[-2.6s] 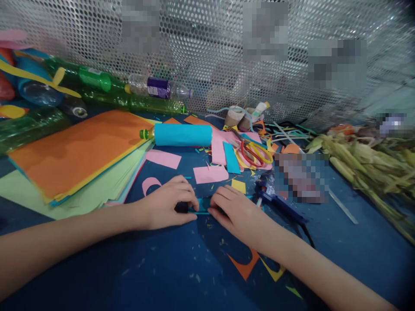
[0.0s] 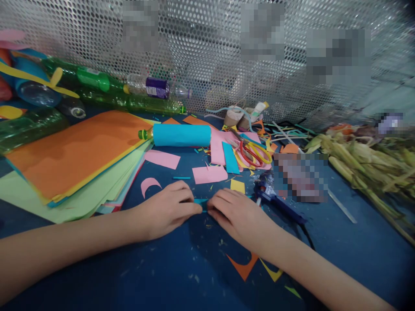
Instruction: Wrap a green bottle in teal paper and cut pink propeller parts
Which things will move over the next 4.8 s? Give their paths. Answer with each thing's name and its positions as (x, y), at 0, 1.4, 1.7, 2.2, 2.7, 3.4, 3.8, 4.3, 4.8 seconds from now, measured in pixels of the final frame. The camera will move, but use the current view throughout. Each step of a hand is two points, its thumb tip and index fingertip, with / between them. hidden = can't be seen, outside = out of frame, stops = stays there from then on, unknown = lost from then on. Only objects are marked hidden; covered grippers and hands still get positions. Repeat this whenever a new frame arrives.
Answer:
teal paper strip rolled into a tube: (202, 205) (203, 205) (203, 205) (202, 204) (203, 203) (202, 203) (202, 203) (202, 203) (208, 211)
right hand: (211, 209)/(211, 213) (212, 208)/(213, 210) (213, 209)/(212, 211) (213, 209)/(210, 209) (213, 204)/(211, 207) (212, 203)/(208, 206) (212, 203)/(209, 206) (210, 204)/(207, 206) (215, 190)/(209, 222)

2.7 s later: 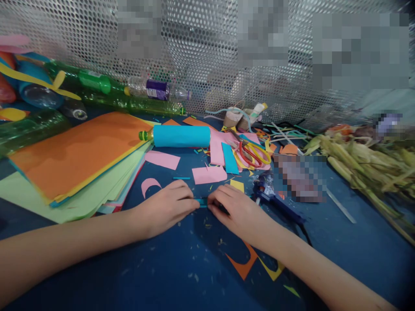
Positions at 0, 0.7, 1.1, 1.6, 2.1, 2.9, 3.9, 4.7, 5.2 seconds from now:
teal paper strip rolled into a tube: (202, 203) (202, 202) (202, 202) (201, 203) (208, 210) (199, 195) (198, 195) (197, 197) (197, 200)
left hand: (194, 208)/(200, 209) (194, 206)/(201, 205) (193, 207)/(202, 206) (198, 206)/(200, 208) (192, 215)/(201, 209) (200, 200)/(202, 196) (197, 196)/(198, 197) (198, 199)/(197, 198) (198, 203)/(198, 200)
right hand: (212, 204)/(210, 207) (211, 203)/(208, 206) (211, 203)/(208, 205) (210, 204)/(207, 206) (214, 189)/(208, 221) (205, 205)/(202, 214) (203, 208)/(193, 205) (200, 211)/(194, 213) (198, 217)/(196, 212)

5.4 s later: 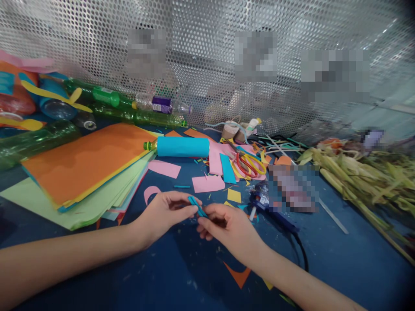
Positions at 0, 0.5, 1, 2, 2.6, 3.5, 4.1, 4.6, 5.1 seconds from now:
teal paper strip rolled into a tube: (198, 207) (197, 206) (198, 206) (193, 201) (193, 205) (193, 207) (193, 204) (193, 200) (192, 199)
dark blue hot glue gun: (268, 208) (268, 208) (268, 208) (257, 185) (237, 208) (231, 211) (231, 214) (232, 215) (233, 218)
left hand: (199, 208)/(201, 206) (200, 209)/(202, 207) (200, 208)/(202, 204) (194, 200)/(194, 199) (195, 204)/(194, 206) (195, 206)/(194, 208) (194, 202)/(197, 202) (193, 198)/(193, 195) (192, 198)/(191, 195)
right hand: (198, 220)/(197, 221) (200, 216)/(197, 222) (200, 220)/(198, 222) (252, 196)/(249, 198) (224, 219)/(221, 222) (219, 223)/(215, 223) (222, 226)/(217, 222) (225, 229)/(220, 227) (227, 234)/(221, 232)

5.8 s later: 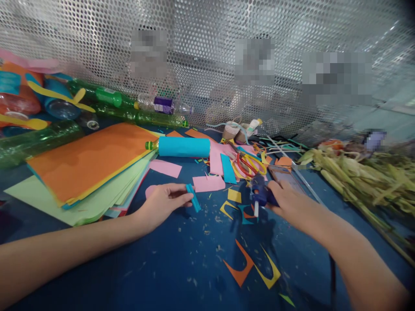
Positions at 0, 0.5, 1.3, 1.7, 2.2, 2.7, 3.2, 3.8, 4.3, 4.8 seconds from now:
teal paper strip rolled into a tube: (194, 198) (194, 198) (199, 207) (198, 208) (203, 209) (203, 213) (203, 221) (204, 217) (203, 210) (202, 210)
dark blue hot glue gun: (261, 194) (263, 201) (268, 210) stops
left hand: (193, 195)/(193, 194) (193, 196)/(193, 194) (200, 209)/(202, 206) (201, 212)/(202, 204) (200, 214)/(200, 208) (196, 218)/(197, 216) (196, 226)/(200, 229) (194, 221)/(203, 224) (193, 214)/(197, 217) (196, 210)/(199, 211)
right hand: (268, 201)/(266, 192) (280, 217)/(269, 201) (200, 222)/(205, 219) (204, 220)/(205, 222) (213, 213)/(210, 212) (210, 218)/(208, 212) (211, 223)/(205, 222) (210, 221)/(206, 216) (216, 214)/(210, 211) (213, 211)/(208, 211)

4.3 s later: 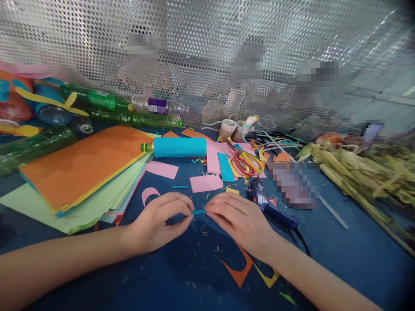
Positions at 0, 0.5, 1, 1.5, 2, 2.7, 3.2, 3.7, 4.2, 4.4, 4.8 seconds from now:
teal paper strip rolled into a tube: (199, 212) (198, 211) (199, 207) (190, 190) (187, 186) (184, 171) (186, 177) stops
red and yellow scissors: (244, 162) (244, 162) (244, 162) (244, 162) (249, 153) (212, 219) (208, 220) (209, 221) (209, 223) (209, 223) (212, 213)
left hand: (188, 216)/(192, 219) (192, 212)/(195, 212) (191, 210)/(198, 209) (188, 195)/(189, 195) (186, 190)/(186, 191) (180, 174)/(182, 181) (184, 181)/(183, 187) stops
right hand: (212, 215)/(205, 212) (209, 212)/(204, 212) (208, 207)/(206, 209) (246, 164)/(248, 164) (236, 157)/(241, 163) (209, 227)/(211, 223) (204, 230)/(211, 229) (202, 228)/(217, 232) (203, 225)/(217, 232) (202, 226)/(217, 234) (204, 216)/(215, 228)

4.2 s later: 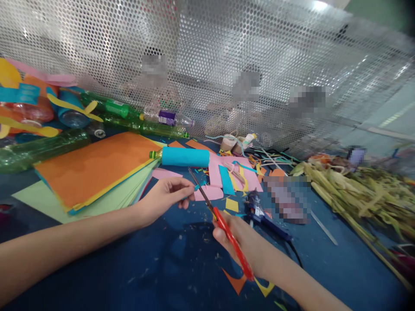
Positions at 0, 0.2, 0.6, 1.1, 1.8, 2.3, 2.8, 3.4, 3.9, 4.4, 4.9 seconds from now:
teal paper strip rolled into a tube: (198, 187) (197, 187) (195, 186) (188, 194) (188, 194) (189, 194) (195, 204) (197, 204) (207, 197) (208, 192) (196, 207)
red and yellow scissors: (220, 222) (220, 222) (221, 216) (244, 175) (240, 175) stops
left hand: (194, 189)/(195, 194) (195, 189)/(195, 193) (195, 187)/(193, 194) (186, 193)/(190, 194) (183, 195)/(193, 195) (184, 194)/(193, 190) (193, 207)/(197, 203) (193, 204)/(195, 204) (183, 179)/(189, 178) (185, 193)/(192, 186) (192, 209)/(196, 198)
right hand: (212, 227)/(221, 236) (211, 228)/(221, 238) (210, 221)/(218, 233) (243, 173)/(250, 181) (189, 176)/(178, 172) (206, 174)/(205, 175) (201, 207)/(203, 206) (203, 207)/(203, 205) (213, 200)/(209, 198) (215, 196)/(211, 192) (203, 211)/(200, 211)

